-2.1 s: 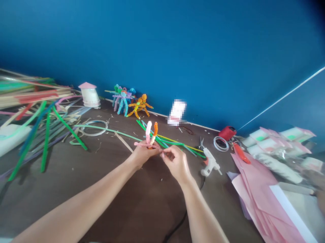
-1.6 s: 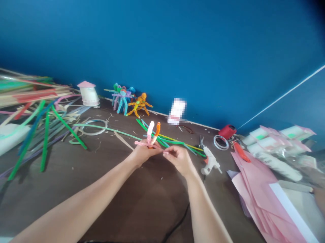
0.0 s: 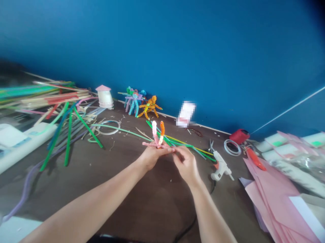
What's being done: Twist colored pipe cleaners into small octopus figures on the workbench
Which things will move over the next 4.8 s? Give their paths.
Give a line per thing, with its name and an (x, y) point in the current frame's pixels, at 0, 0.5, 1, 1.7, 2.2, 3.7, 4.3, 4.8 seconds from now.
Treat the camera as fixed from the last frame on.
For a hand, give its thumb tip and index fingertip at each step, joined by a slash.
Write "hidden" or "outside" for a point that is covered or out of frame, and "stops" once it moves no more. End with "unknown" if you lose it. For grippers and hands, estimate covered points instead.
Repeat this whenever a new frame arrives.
left hand: (172, 149)/(168, 151) (171, 149)/(170, 150) (172, 149)/(169, 151) (175, 155)/(172, 157) (170, 148)/(166, 150) (175, 153)/(170, 153) (172, 149)/(169, 149) (173, 151)/(171, 151)
right hand: (175, 153)/(170, 149) (171, 157)/(171, 159) (171, 155)/(174, 156) (176, 153)/(178, 159) (178, 152)/(176, 150) (176, 154)/(173, 155) (177, 153)/(175, 149) (176, 153)/(173, 151)

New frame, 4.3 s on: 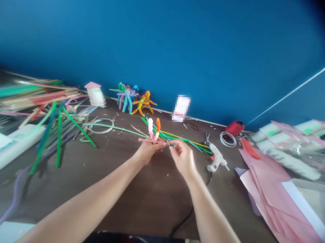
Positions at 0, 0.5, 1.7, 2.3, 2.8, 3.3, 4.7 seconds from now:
right hand: (172, 147)/(170, 144) (172, 147)/(168, 146) (170, 149)/(168, 147) (170, 148)/(169, 148) (171, 148)/(173, 151) (174, 146)/(174, 149) (172, 145)/(172, 148)

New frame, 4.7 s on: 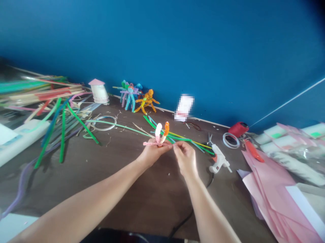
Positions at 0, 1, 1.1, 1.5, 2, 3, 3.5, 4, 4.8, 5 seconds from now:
white hot glue gun: (220, 159) (220, 159) (220, 159) (220, 159) (220, 159) (201, 149) (200, 149) (213, 148) (214, 151) (214, 151)
left hand: (173, 145)/(171, 146) (172, 145)/(171, 146) (171, 144)/(170, 145) (170, 143)/(167, 145) (171, 146)/(170, 146) (171, 148)/(171, 148) (171, 148)/(172, 148) (168, 140)/(168, 142) (163, 131)/(168, 138) (166, 136)/(169, 145)
right hand: (175, 145)/(174, 148) (174, 146)/(175, 147) (173, 146)/(172, 144) (187, 140)/(186, 142) (211, 164)/(217, 176) (210, 169)/(211, 159) (210, 168)/(212, 158) (217, 158)/(219, 156) (170, 141)/(168, 148) (176, 141)/(176, 143)

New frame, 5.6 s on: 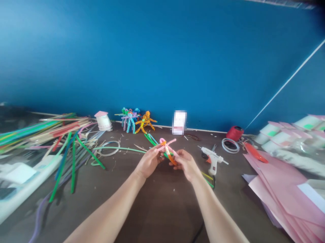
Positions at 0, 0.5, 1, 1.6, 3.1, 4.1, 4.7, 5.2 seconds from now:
pink and orange pipe cleaner figure: (167, 148) (165, 153) (169, 153) (168, 155) (170, 162) (167, 154) (171, 151) (172, 149)
left hand: (158, 149)/(164, 145) (165, 152)/(168, 154) (169, 155)/(172, 157) (167, 153)/(168, 157) (172, 160)/(172, 165) (167, 154)/(171, 155) (168, 156)/(171, 156) (170, 159)/(171, 157)
right hand: (174, 156)/(176, 155) (166, 161)/(167, 166) (168, 156)/(168, 166) (167, 160)/(167, 161) (176, 155)/(171, 152) (167, 160)/(168, 164) (173, 154)/(172, 159) (173, 155)/(171, 153)

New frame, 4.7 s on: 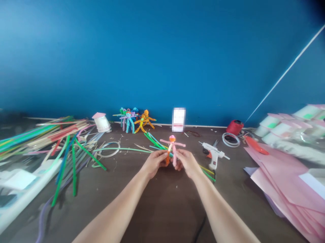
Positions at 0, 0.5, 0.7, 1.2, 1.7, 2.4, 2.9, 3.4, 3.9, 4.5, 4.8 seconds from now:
pink and orange pipe cleaner figure: (172, 148) (172, 146) (172, 146) (157, 137) (149, 126) (146, 119) (145, 120) stops
pair of green pipe cleaners: (157, 144) (157, 144) (157, 144) (157, 144) (157, 144) (157, 144) (157, 144) (157, 144) (157, 144) (157, 144) (168, 154)
left hand: (169, 153)/(172, 153) (171, 156)/(172, 154) (171, 156)/(171, 155) (157, 144)/(158, 143) (152, 132)/(151, 133) (145, 124)/(144, 124) (142, 125)/(143, 126) (142, 126)/(143, 127) (141, 125)/(142, 126) (149, 135)/(151, 140) (163, 151)/(162, 157)
right hand: (174, 151)/(173, 157) (174, 152)/(172, 150) (172, 152)/(171, 151) (169, 156)/(168, 155) (168, 159)/(166, 158) (168, 158)/(166, 158) (168, 158)/(166, 158) (168, 158)/(166, 158) (168, 158)/(167, 158) (179, 151)/(177, 147) (173, 156)/(171, 150)

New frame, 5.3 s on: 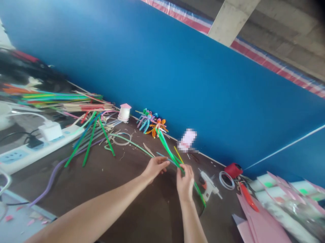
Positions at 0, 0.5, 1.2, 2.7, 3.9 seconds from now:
pair of green pipe cleaners: (175, 161) (167, 164) (154, 151) (162, 165) (173, 173)
light blue pipe cleaners: (172, 159) (170, 159) (172, 162) (173, 157) (180, 159)
left hand: (170, 162)/(169, 160) (169, 161)/(169, 163) (154, 149)/(153, 149) (164, 159)/(166, 158) (173, 175)/(170, 179)
right hand: (181, 169)/(179, 167) (173, 170)/(171, 167) (193, 170)/(191, 164) (184, 171)/(183, 170) (175, 168)/(172, 170)

